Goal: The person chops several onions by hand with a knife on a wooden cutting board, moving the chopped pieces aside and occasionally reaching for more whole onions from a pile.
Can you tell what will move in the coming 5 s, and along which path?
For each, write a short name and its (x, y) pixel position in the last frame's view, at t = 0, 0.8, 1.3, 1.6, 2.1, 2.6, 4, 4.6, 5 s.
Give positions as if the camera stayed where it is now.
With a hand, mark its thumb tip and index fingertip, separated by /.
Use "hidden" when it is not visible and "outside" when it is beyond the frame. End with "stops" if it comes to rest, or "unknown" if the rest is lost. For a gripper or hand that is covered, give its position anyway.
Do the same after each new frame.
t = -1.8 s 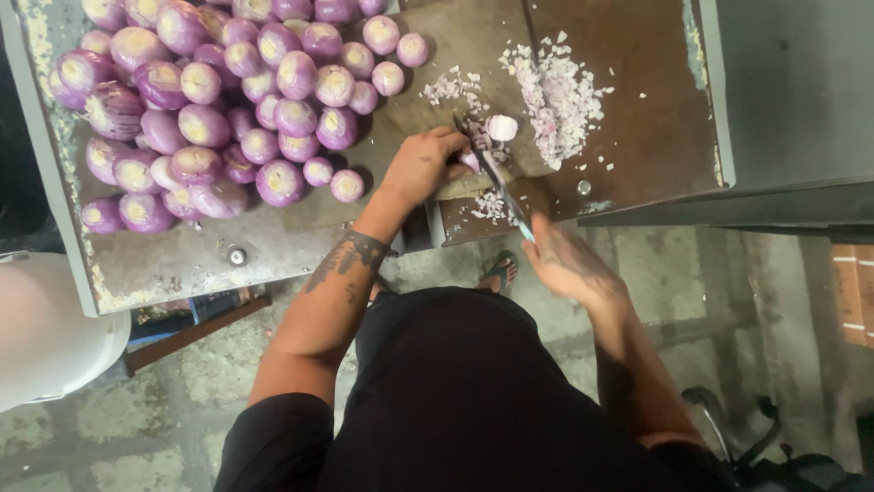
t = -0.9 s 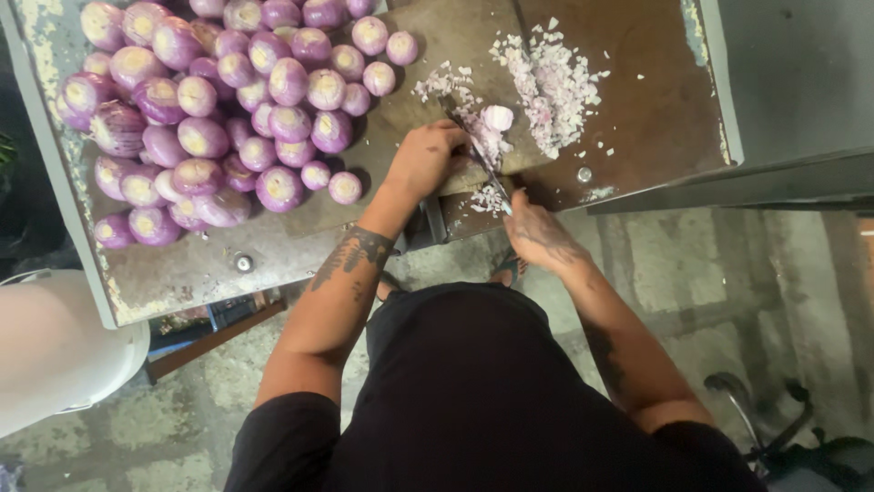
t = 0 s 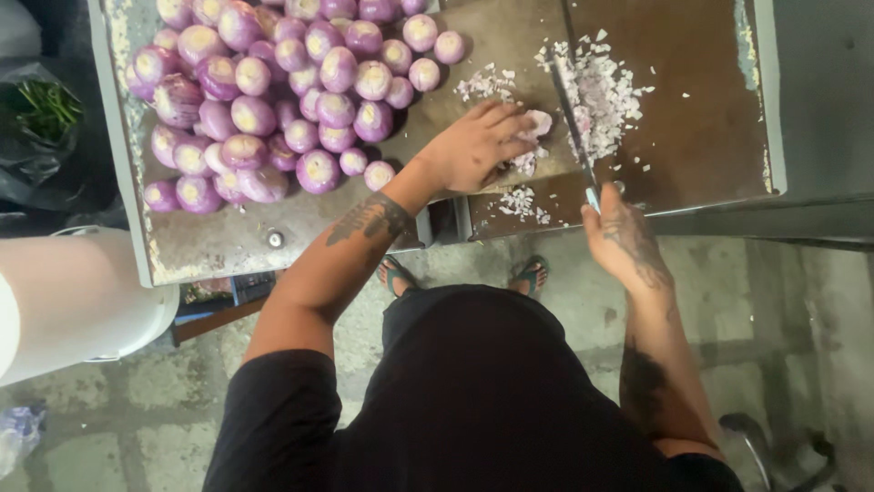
knife with light blue handle: (579, 148) (525, 180) (510, 174) (507, 175) (515, 175) (563, 156) (536, 186) (530, 167) (520, 169)
partly sliced red onion piece: (508, 159) (492, 150) (488, 151) (487, 152) hidden hidden hidden hidden hidden
red onion half: (538, 123) (538, 123) (538, 123) (538, 123) (538, 123) (504, 129) (499, 149) stops
left hand: (507, 173)/(532, 146) (490, 155)/(489, 145) (490, 155)/(489, 150) (492, 158)/(491, 148) (521, 117)/(518, 101) (492, 135)/(502, 108) (497, 159)/(500, 140) (495, 157)/(501, 140) (489, 153)/(495, 145)
right hand: (585, 209)/(598, 203) (547, 237)/(557, 231) (522, 222)/(532, 220) (519, 224)/(530, 218) (515, 212)/(526, 205) (568, 200)/(576, 202) (553, 234)/(561, 234) (542, 212)/(553, 215) (529, 216)/(541, 215)

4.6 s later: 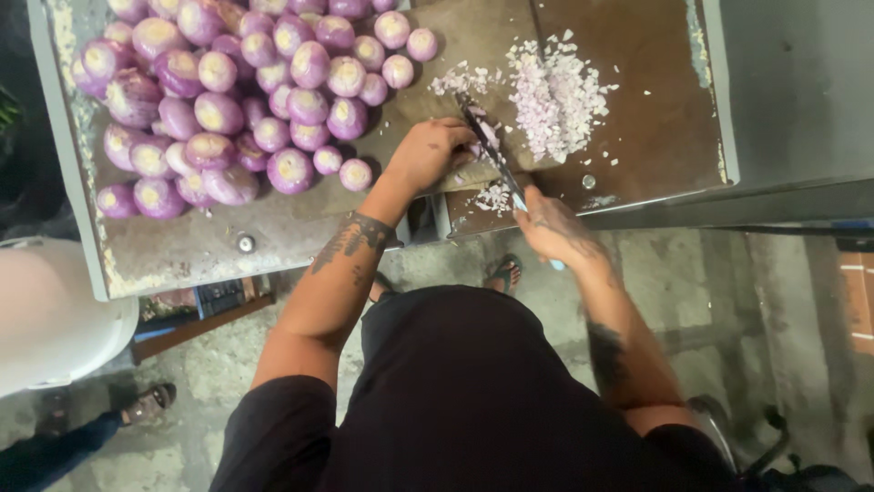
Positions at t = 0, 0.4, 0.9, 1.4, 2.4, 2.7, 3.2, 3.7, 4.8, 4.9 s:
knife with light blue handle: (503, 167) (492, 169) (503, 187) (489, 178) (505, 140) (455, 181) (502, 145) (473, 168) (501, 190) (484, 184)
small peeled red onion: (355, 174) (355, 174) (355, 174) (355, 174) (349, 177) (348, 179) (464, 150) (459, 144) (460, 151) (461, 151)
left hand: (468, 158)/(473, 141) (462, 154)/(468, 146) (468, 149)/(467, 140) (461, 157)/(461, 151) (375, 196)/(361, 153) (356, 189)/(356, 164) (463, 174)/(457, 130) (462, 167)/(453, 139) stops
right hand: (517, 211)/(527, 213) (504, 215)/(516, 213) (520, 232)/(529, 229) (505, 224)/(516, 224) (511, 192)/(522, 196) (478, 230)/(484, 231) (516, 204)/(529, 202) (484, 211)/(495, 207) (524, 236)/(536, 238) (493, 224)/(504, 222)

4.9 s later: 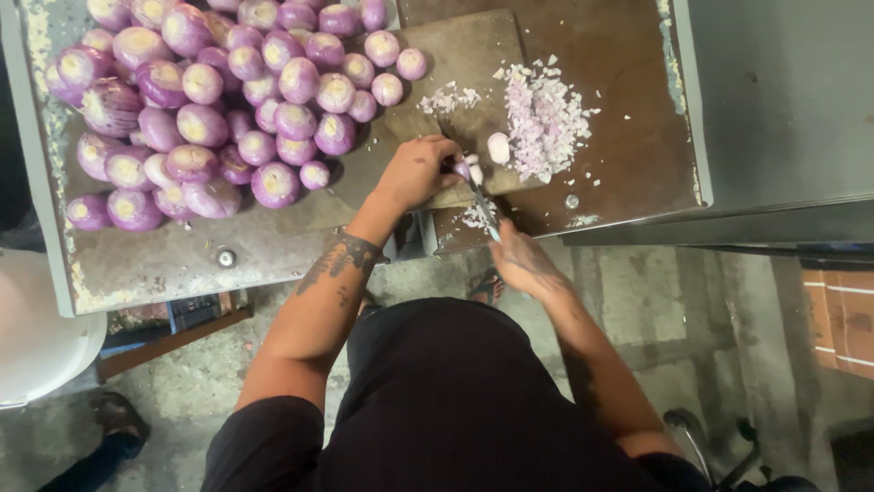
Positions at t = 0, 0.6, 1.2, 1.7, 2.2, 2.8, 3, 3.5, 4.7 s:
knife with light blue handle: (481, 201) (482, 206) (476, 185) (478, 191) (528, 166) (471, 180) (468, 188) (472, 192) (500, 163)
red onion half: (498, 148) (498, 148) (498, 148) (498, 148) (498, 148) (498, 148) (498, 148) (498, 148) (449, 135)
left hand: (455, 182)/(457, 159) (457, 179)/(454, 161) (452, 176)/(452, 166) (455, 170)/(469, 162) (444, 178)/(458, 159) (449, 169)/(447, 155) (448, 171)/(447, 158) (447, 175)/(441, 166) (456, 146)/(459, 123)
right hand: (489, 240)/(500, 238) (493, 238)/(502, 238) (491, 227)/(502, 225) (496, 226)/(499, 219) (532, 226)/(535, 227) (491, 232)/(501, 227) (489, 237)/(497, 239) (498, 243)/(506, 239) (512, 212)/(518, 216)

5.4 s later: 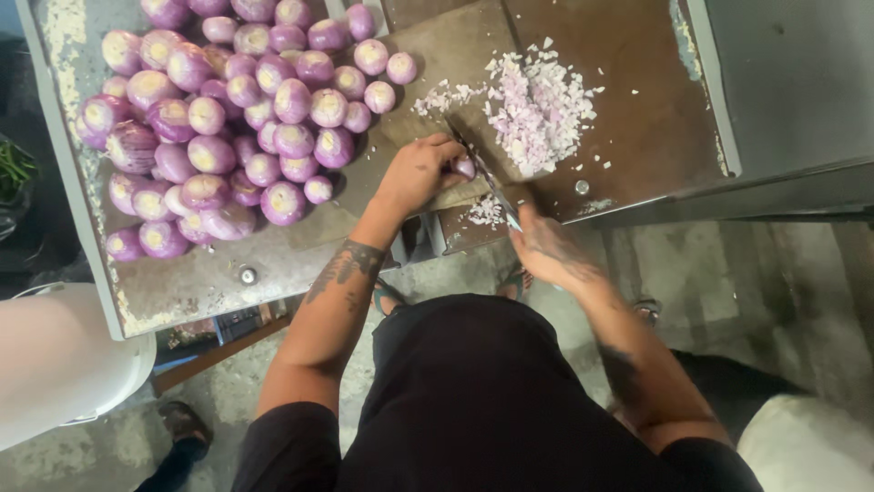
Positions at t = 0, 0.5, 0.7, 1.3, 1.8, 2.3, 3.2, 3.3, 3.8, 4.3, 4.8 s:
knife with light blue handle: (493, 187) (495, 202) (487, 184) (498, 195) (495, 187) (485, 175) (487, 202) (481, 206) (486, 203) (478, 202) (524, 147)
red onion half: (463, 167) (463, 167) (461, 166) (458, 167) (461, 163) (459, 164) (458, 172) (459, 183) (457, 181) (453, 190) hidden
left hand: (461, 180)/(462, 155) (461, 179)/(459, 154) (460, 179)/(459, 154) (460, 173)/(459, 155) (453, 155)/(470, 152) (464, 174)/(466, 154) (467, 178)/(463, 169) (467, 186)/(463, 174) (467, 185)/(463, 170) (461, 187)/(457, 177) (509, 136)/(510, 120)
right hand: (515, 229)/(527, 229) (510, 236)/(518, 237) (505, 222)/(518, 231) (514, 219)/(529, 220) (505, 218)/(513, 214) (503, 220)/(513, 214) (506, 243)/(509, 242) (502, 242)/(504, 240) (515, 237)/(514, 233) (497, 236)/(503, 234) (535, 186)/(542, 187)

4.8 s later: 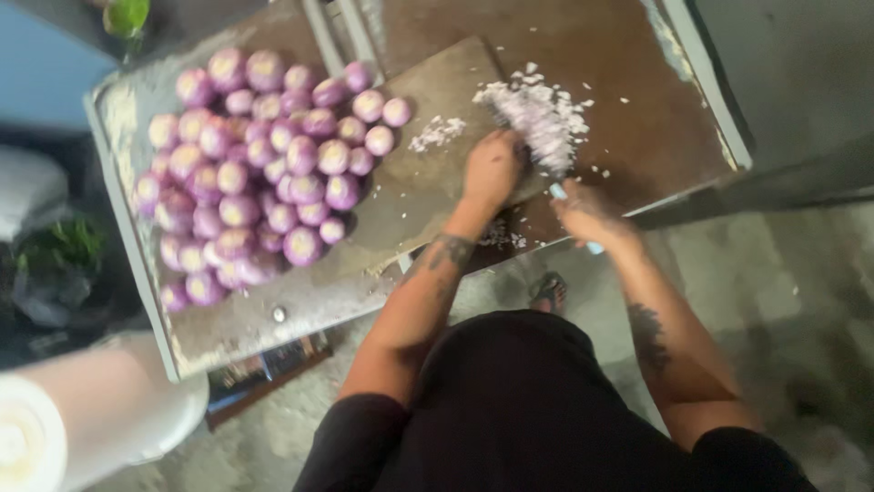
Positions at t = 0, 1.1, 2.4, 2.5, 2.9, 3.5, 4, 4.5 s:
knife with light blue handle: (538, 161) (547, 184) (503, 222) (515, 241) (501, 229) (511, 230) (506, 221) (500, 215)
small peeled red onion: (397, 112) (462, 193) (462, 204) (463, 209) (463, 207) (463, 205) (465, 204) (468, 191)
heap of chopped onion: (542, 122) (574, 122) (571, 129) stops
left hand: (523, 152)/(522, 137) (461, 200)/(467, 171) (460, 219)/(457, 202) (458, 217)/(456, 200) (462, 217)/(459, 199) (463, 216)/(458, 197) (463, 214)/(463, 201) (461, 193)/(479, 182)
right hand: (551, 198)/(559, 199) (549, 228)/(563, 236) (535, 268)/(545, 262) (550, 286)/(559, 279) (521, 273)/(534, 268) (548, 274)/(560, 268) (534, 260)/(547, 264) (516, 248)/(525, 239)

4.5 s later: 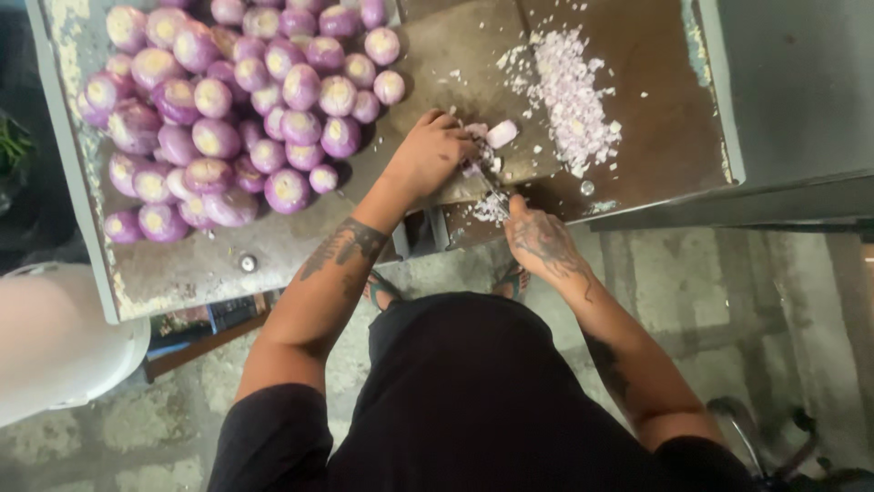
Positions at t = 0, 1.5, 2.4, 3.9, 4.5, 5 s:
knife with light blue handle: (494, 186) (526, 191) (506, 205) (508, 164) (498, 165) (515, 182)
small peeled red onion: (467, 156) (502, 153) hidden hidden hidden hidden
red onion half: (501, 134) (501, 134) (501, 134) (485, 145) stops
left hand: (459, 157)/(480, 148) (495, 144)/(494, 150) (482, 153)/(483, 154) stops
right hand: (507, 222)/(516, 213) (538, 227)/(550, 231) (507, 229)/(517, 206) (529, 218)/(539, 216) (516, 214)/(526, 212) (544, 222)/(555, 217)

